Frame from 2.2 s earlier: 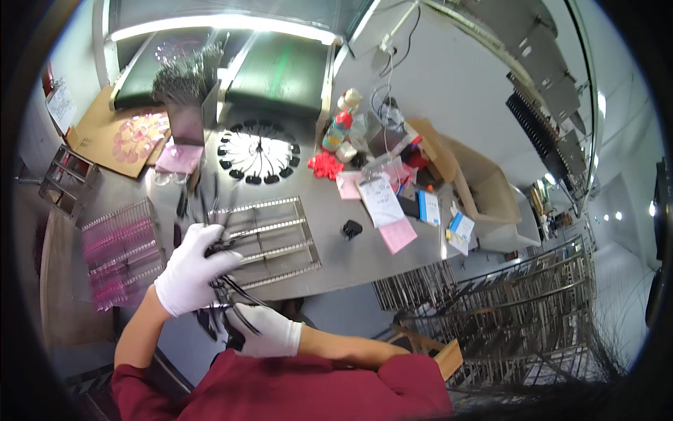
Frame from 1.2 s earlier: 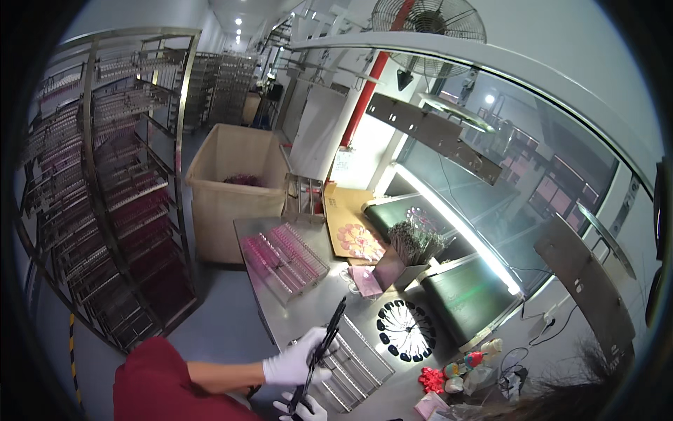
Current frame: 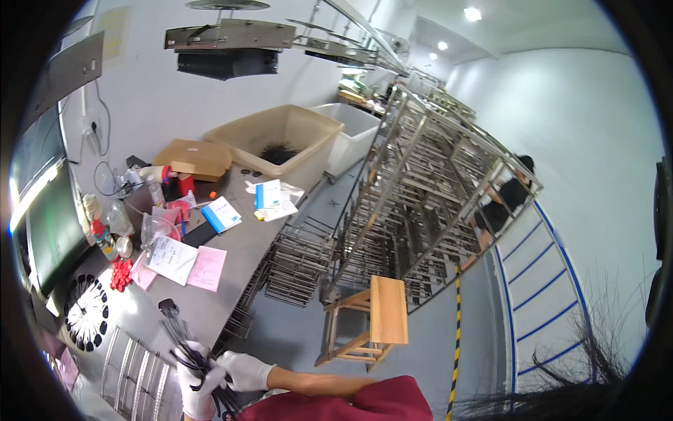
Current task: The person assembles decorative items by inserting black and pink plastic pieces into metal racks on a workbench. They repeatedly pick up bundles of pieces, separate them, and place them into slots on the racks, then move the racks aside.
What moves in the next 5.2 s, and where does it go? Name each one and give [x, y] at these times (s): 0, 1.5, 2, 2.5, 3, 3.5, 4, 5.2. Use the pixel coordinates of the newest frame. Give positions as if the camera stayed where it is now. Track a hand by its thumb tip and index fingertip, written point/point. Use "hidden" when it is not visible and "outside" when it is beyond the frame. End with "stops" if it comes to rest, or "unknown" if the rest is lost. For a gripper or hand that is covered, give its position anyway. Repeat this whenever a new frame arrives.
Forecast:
black spoked plastic lens sprue bundle: [200, 364] [254, 128] hidden hidden hidden hidden hidden hidden
stack of black lenses: hidden hidden [168, 414] outside [105, 383] [111, 373] [124, 355] [118, 353]
left hand: [214, 373]/[188, 345] [267, 314]/[262, 272] [175, 410]/[151, 400] outside/[130, 402] outside outside [116, 406]/[118, 410] [126, 393]/[114, 375]
right hand: [231, 381]/[220, 368] [258, 353]/[247, 335] outside/[144, 405] outside [104, 386]/[98, 384] [117, 375]/[97, 361] [134, 342]/[111, 327] [140, 328]/[119, 314]

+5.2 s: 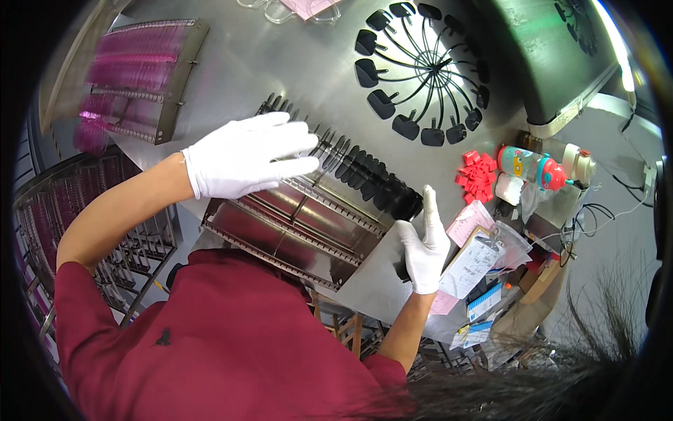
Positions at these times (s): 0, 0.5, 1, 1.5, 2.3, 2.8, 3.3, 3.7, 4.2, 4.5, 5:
stack of black lenses: [357, 171] [338, 153] [318, 143] [317, 148] [368, 213] stops
slotted metal rack: [305, 205] [305, 205] [305, 205] [305, 205] [310, 219] [325, 236] [325, 237] [330, 236] [328, 239] [333, 244] [334, 248]
thin metal rod: hidden hidden hidden hidden hidden hidden hidden hidden [305, 73] [304, 77] [284, 100]
left hand: [277, 188]/[309, 164] [393, 214]/[416, 209] [262, 228]/[275, 213] outside unknown
right hand: [396, 224]/[426, 189] [427, 237]/[459, 204] [311, 154]/[325, 111] [303, 156]/[321, 106] [277, 285]/[293, 289] [282, 298]/[302, 307] [281, 293]/[299, 301] [284, 290]/[303, 302] [284, 291]/[302, 300] [298, 299]/[314, 307] [303, 305]/[318, 313]

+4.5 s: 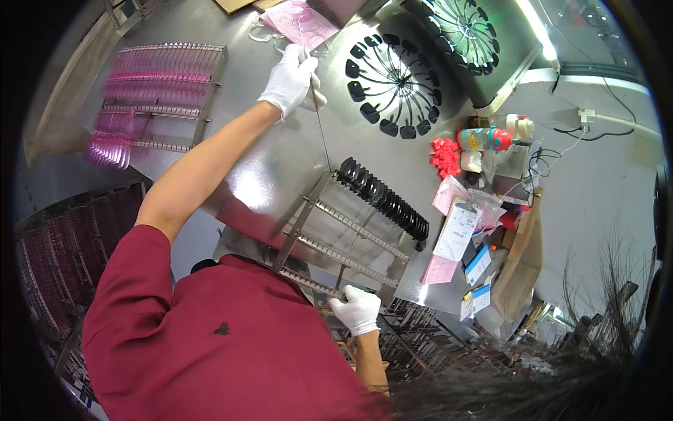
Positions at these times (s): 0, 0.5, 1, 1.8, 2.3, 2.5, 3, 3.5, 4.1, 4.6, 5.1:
slotted metal rack: [347, 240] [351, 242] [351, 239] [345, 230] [321, 207] stops
thin metal rod: [314, 100] [289, 122] [278, 129] [303, 159] hidden hidden hidden hidden hidden hidden hidden
spoked wheel of black lenses: [400, 84] [400, 84] [400, 84] [400, 84] [400, 84] [400, 84] [400, 84] [398, 88] [404, 160] [360, 253] [379, 315]
spoked wheel of black lenses: [465, 32] [465, 32] [465, 32] [465, 32] [465, 32] [465, 32] [423, 44] [288, 118] [220, 136] [370, 363] [412, 375]
left hand: [315, 59]/[310, 62] [269, 80]/[265, 86] [262, 108]/[261, 110] [298, 151]/[295, 160] [275, 147]/[271, 128] [271, 158]/[272, 136] [301, 150]/[315, 112] [256, 165]/[269, 103] [220, 140]/[247, 100] [311, 246]/[377, 188] [361, 351]/[424, 276]
right hand: [329, 297]/[346, 300] [337, 300]/[353, 303] [342, 299]/[358, 302] [336, 292]/[355, 293] [406, 179]/[411, 173] [443, 109]/[446, 110] [464, 85]/[467, 77] [401, 105]/[406, 104] [418, 211]/[419, 173] [365, 289]/[380, 265] [432, 274]/[458, 256]

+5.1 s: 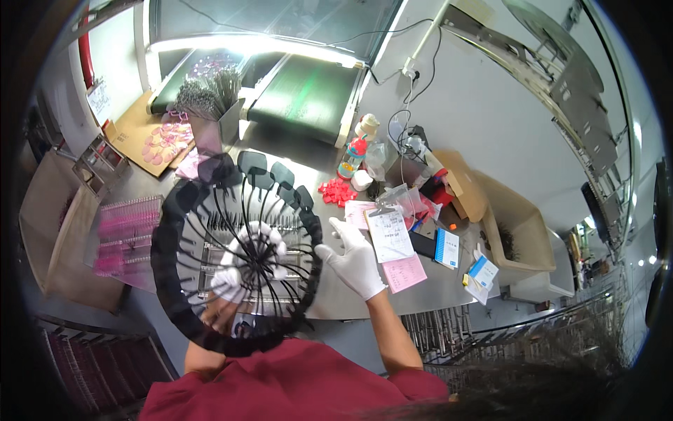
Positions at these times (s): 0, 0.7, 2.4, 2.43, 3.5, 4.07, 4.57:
spoked wheel of black lenses: [252, 261] [319, 327] [218, 318] [209, 314] [129, 290] [175, 243] [199, 248]
spoked wheel of black lenses: [252, 261] [318, 327] [218, 319] [209, 314] [130, 290] [175, 242] [199, 247]
left hand: [235, 275]/[269, 226] [295, 357]/[313, 327] [231, 354]/[234, 331] [221, 357]/[225, 331] [145, 315]/[154, 293] [186, 282]/[193, 281] [202, 267]/[216, 253]
right hand: [322, 247]/[334, 224] [334, 309]/[321, 309] [266, 282]/[253, 254] [265, 294]/[253, 274] [168, 276]/[167, 254] [208, 322]/[206, 319] [206, 324]/[208, 309]

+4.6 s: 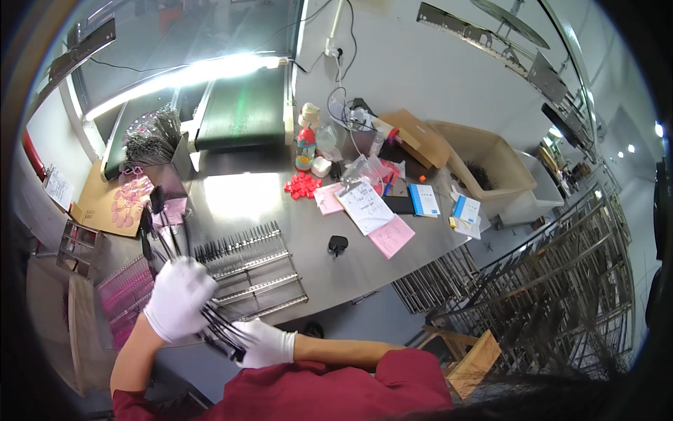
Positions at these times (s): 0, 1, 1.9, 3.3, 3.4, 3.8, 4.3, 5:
spoked wheel of black lenses: [189, 284] [153, 303] [179, 312] [427, 135] [427, 135] hidden hidden hidden
spoked wheel of black lenses: [189, 284] [153, 303] [179, 312] [427, 135] [427, 135] hidden hidden hidden
stack of black lenses: hidden hidden [237, 324] [278, 324] [252, 342] [234, 339] [233, 315] [221, 279]
left hand: [203, 304]/[209, 286] [183, 298]/[155, 273] [208, 308]/[192, 290] [267, 328]/[258, 281] [247, 342]/[258, 307] [245, 361]/[222, 314] [221, 339]/[227, 325] [201, 358]/[204, 351]
right hand: [230, 355]/[225, 341] [223, 334]/[216, 331] [230, 329]/[218, 313] [272, 332]/[267, 299] [248, 349]/[232, 319] [232, 353]/[228, 323] [230, 323]/[218, 308] [222, 285]/[210, 261]

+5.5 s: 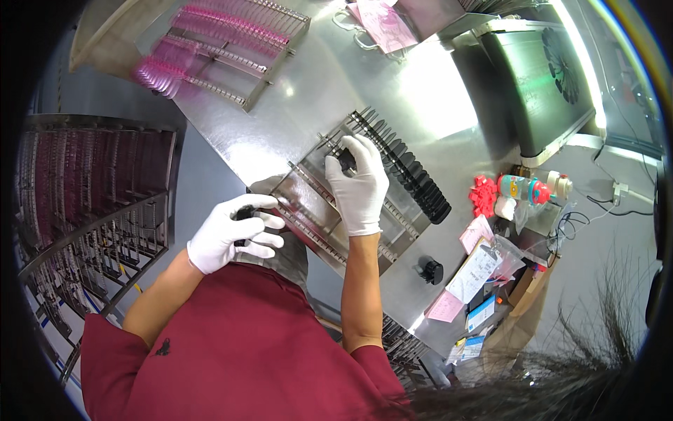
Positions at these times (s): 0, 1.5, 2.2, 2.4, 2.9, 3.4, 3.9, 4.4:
slotted metal rack: [349, 200] [349, 200] [349, 200] [349, 200] [349, 200] [349, 200] [349, 200] [363, 196]
stack of black lenses: [346, 161] [355, 173] [373, 192] [377, 183] [380, 194] [373, 181] [388, 186] [386, 180]
left hand: [260, 221]/[270, 203] [261, 209]/[261, 193] [381, 278]/[381, 199] [406, 246]/[403, 182] [346, 203]/[379, 185] [369, 212]/[391, 206] [362, 191]/[395, 169] outside
right hand: [337, 157]/[348, 138] [353, 185]/[367, 155] [344, 269]/[365, 242] [414, 256]/[430, 231] [384, 218]/[403, 193] [396, 242]/[426, 219] [397, 227]/[415, 204] [326, 246]/[334, 227]

